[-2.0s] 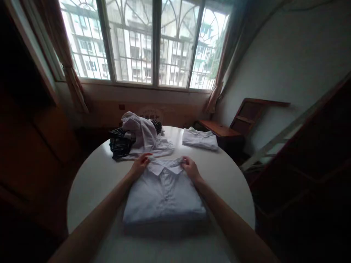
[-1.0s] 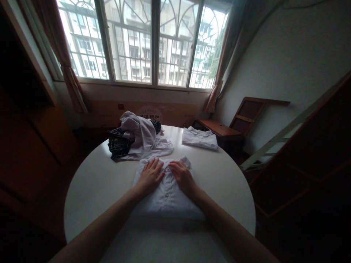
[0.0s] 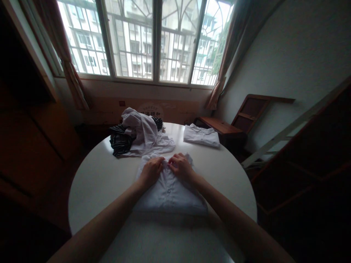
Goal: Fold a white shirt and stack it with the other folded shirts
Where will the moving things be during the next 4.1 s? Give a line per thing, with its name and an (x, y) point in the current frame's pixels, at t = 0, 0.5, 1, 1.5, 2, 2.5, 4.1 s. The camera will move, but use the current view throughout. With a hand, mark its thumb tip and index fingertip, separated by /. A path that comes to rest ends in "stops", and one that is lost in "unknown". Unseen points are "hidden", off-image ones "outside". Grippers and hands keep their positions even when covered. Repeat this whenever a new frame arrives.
folded white collared shirt: (169, 186) (173, 186) (173, 187) (172, 185) (172, 183) (171, 182) (176, 191)
left hand: (161, 164)/(165, 160) (167, 177)/(175, 176) (169, 178)/(176, 179) (169, 174)/(169, 178) (168, 174)/(169, 177) (165, 172)/(168, 172) (156, 155)/(156, 159)
right hand: (169, 165)/(169, 164) (170, 162)/(170, 164) (172, 160)/(171, 162) (173, 162)/(173, 164) (173, 160)/(172, 163) (172, 155)/(172, 159) (192, 154)/(191, 157)

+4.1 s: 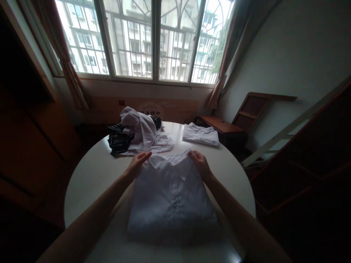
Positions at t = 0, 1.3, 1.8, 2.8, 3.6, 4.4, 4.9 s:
folded white collared shirt: (172, 191) (179, 173) (180, 175) (181, 177) (181, 178) stops
left hand: (152, 154)/(152, 158) (153, 163)/(150, 163) (155, 175)/(149, 178) (152, 183)/(150, 181) (149, 191)/(141, 193) (180, 168)/(176, 156) (165, 157)/(157, 150)
right hand: (189, 153)/(188, 156) (205, 151)/(207, 154) (208, 192)/(214, 200) (212, 199)/(212, 203) (214, 203)/(216, 211) (185, 169)/(189, 160) (196, 163)/(203, 157)

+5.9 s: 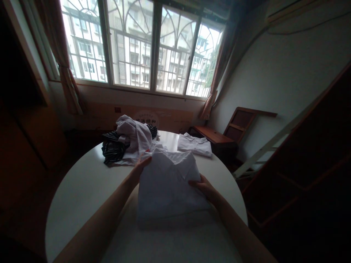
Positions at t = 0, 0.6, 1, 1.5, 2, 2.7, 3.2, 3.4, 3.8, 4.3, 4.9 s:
folded white collared shirt: (171, 187) (175, 199) (177, 203) (177, 204) (178, 205) (180, 204) (179, 198) (184, 187) (180, 180) (179, 179) (182, 186)
left hand: (153, 159)/(155, 156) (154, 164)/(155, 162) (157, 165)/(158, 166) (158, 165)/(159, 167) (158, 167)/(158, 169) (160, 167)/(158, 169) (160, 168)/(162, 166) (166, 179)/(168, 172) (163, 174)/(164, 164) (161, 170)/(164, 172) (157, 177)/(152, 165)
right hand: (190, 183)/(187, 174) (198, 167)/(189, 167) (197, 170)/(197, 168) (195, 170)/(197, 174) (196, 170)/(198, 174) (198, 170)/(200, 174) (196, 173)/(197, 170) (203, 170)/(206, 170) (195, 178)/(192, 175) (197, 172)/(191, 173) (205, 184)/(209, 176)

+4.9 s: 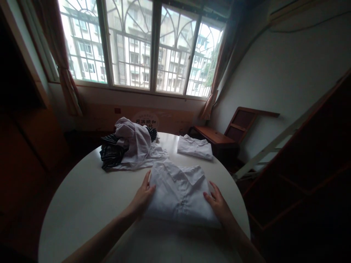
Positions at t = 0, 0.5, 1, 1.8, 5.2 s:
folded white collared shirt: (180, 193) (192, 173) (198, 139) (196, 142) (196, 148)
crumpled white shirt: (137, 143) (137, 143) (137, 143) (137, 143) (165, 188)
left hand: (155, 185)/(150, 172) (171, 171)/(172, 155) (181, 141)/(183, 131) (188, 144)/(186, 136) (140, 174)/(138, 167)
right hand: (204, 191)/(208, 182) (217, 174)/(213, 166) (212, 143)/(214, 136) (208, 146)/(210, 142) unknown

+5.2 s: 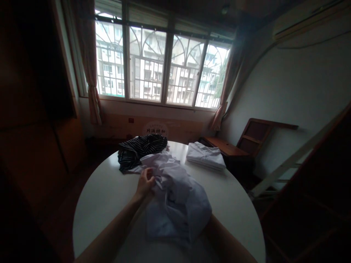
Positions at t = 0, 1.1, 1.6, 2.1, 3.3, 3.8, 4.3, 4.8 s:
crumpled white shirt: (175, 194) (181, 203) (184, 206) (175, 208) (179, 208) (175, 209) (168, 204) (176, 209)
left hand: (155, 177)/(152, 170) (146, 172)/(136, 163) (172, 213)/(181, 192) (146, 174)/(148, 170) unknown

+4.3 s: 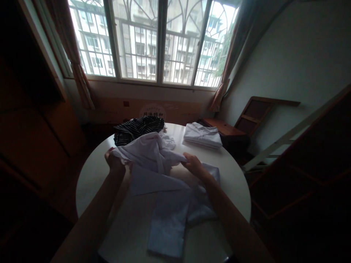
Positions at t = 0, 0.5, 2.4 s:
crumpled white shirt: (165, 179) (172, 182) (166, 183)
right hand: (180, 161)/(182, 163) (193, 146)/(186, 150) (175, 161)/(176, 163)

